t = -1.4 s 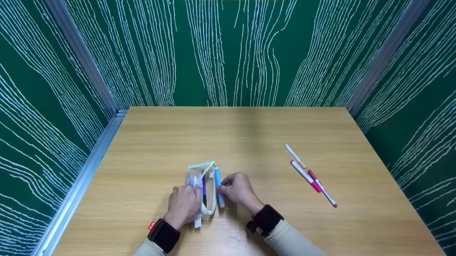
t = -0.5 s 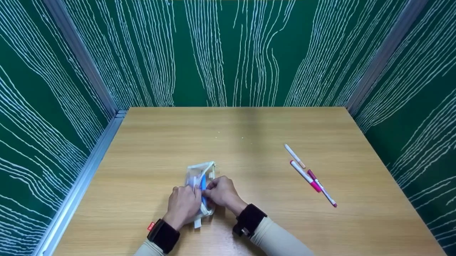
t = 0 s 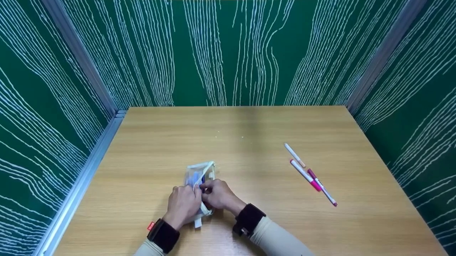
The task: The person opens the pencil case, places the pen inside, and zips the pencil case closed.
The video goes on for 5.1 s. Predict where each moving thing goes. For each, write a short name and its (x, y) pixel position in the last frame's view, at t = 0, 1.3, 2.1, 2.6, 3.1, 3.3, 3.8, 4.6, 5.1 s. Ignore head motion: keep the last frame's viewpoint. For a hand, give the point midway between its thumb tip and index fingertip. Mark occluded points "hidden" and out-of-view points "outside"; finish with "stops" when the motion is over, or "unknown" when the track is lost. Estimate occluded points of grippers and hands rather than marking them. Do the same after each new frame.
thick white marker with pink cap: (306, 175) (306, 175) (306, 175) (306, 175) (306, 175) (306, 175) (306, 175) (293, 168) (287, 168)
right hand: (208, 190) (233, 182) (260, 174) (279, 169) (294, 168) (300, 167) (313, 171) (313, 170) (305, 170)

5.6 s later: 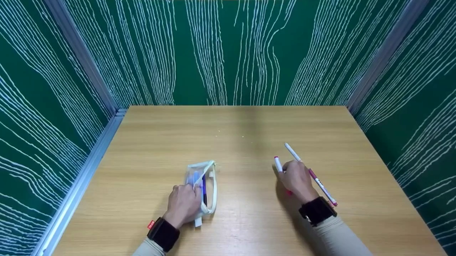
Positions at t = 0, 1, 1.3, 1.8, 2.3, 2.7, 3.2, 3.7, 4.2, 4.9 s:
thick white marker with pink cap: (281, 174) (258, 179) (251, 182) (238, 184) (221, 186) (211, 189) (205, 191) stops
right hand: (287, 171) (265, 174) (258, 176) (245, 179) (229, 182) (219, 185) (213, 189) (214, 187) (222, 183) (246, 176)

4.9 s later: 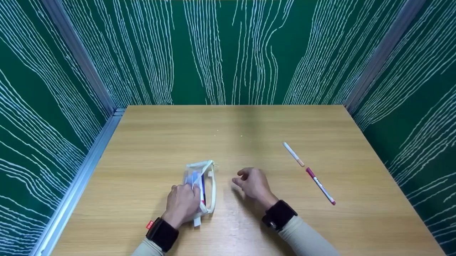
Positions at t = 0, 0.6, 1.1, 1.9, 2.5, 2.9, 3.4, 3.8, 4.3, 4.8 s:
thin white marker with magenta cap: (321, 186) (321, 186) (321, 186) (321, 186) (321, 186) (309, 172) (310, 173) (306, 172) (289, 183) (263, 183)
right hand: (244, 175) (263, 172) (279, 170) (301, 169) (321, 176) (328, 180) (327, 180) (317, 176) (294, 177) (269, 175)

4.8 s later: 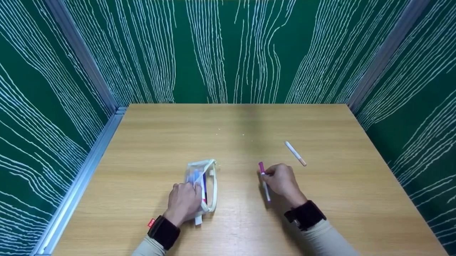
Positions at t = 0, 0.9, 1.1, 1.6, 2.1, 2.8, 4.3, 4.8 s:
thin white marker with magenta cap: (265, 183) (231, 182) (226, 184) (214, 186) (207, 188) stops
right hand: (270, 175) (238, 175) (233, 176) (222, 179) (218, 179) (224, 179) (260, 169) (270, 165)

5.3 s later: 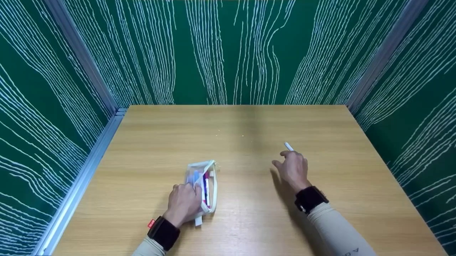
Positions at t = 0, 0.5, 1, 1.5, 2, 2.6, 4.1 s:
white pen with peach cap: (289, 147) (289, 147) (289, 147) (293, 151) (291, 151) (283, 150) (250, 165)
right hand: (285, 157) (298, 153) (307, 156) (311, 158) (310, 158) (298, 161) (261, 175)

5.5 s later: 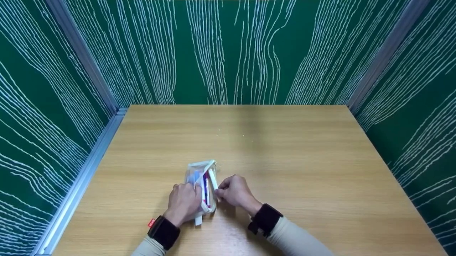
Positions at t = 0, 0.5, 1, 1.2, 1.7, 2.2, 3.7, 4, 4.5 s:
translucent mesh pencil case: (201, 186) (201, 186) (201, 186) (201, 186) (201, 186) (202, 186) (216, 185) (217, 186) (213, 187)
light blue highlighter: (196, 176) (196, 176) (196, 176) (196, 176) (196, 176) (196, 176) (212, 176) (212, 177) (212, 187)
thick white marker with pink cap: hidden hidden hidden hidden hidden hidden (218, 178) (218, 179) (219, 188)
white pen with peach cap: (214, 182) (204, 185) (201, 180) (201, 181) (201, 180) hidden hidden hidden hidden
left hand: (205, 189) (204, 189) (205, 189) (205, 189) (205, 189) (206, 189) (227, 184) (223, 175) (221, 159)
right hand: (224, 191) (214, 192) (211, 192) (211, 192) (216, 191) (226, 185) (249, 180) (250, 181) (244, 188)

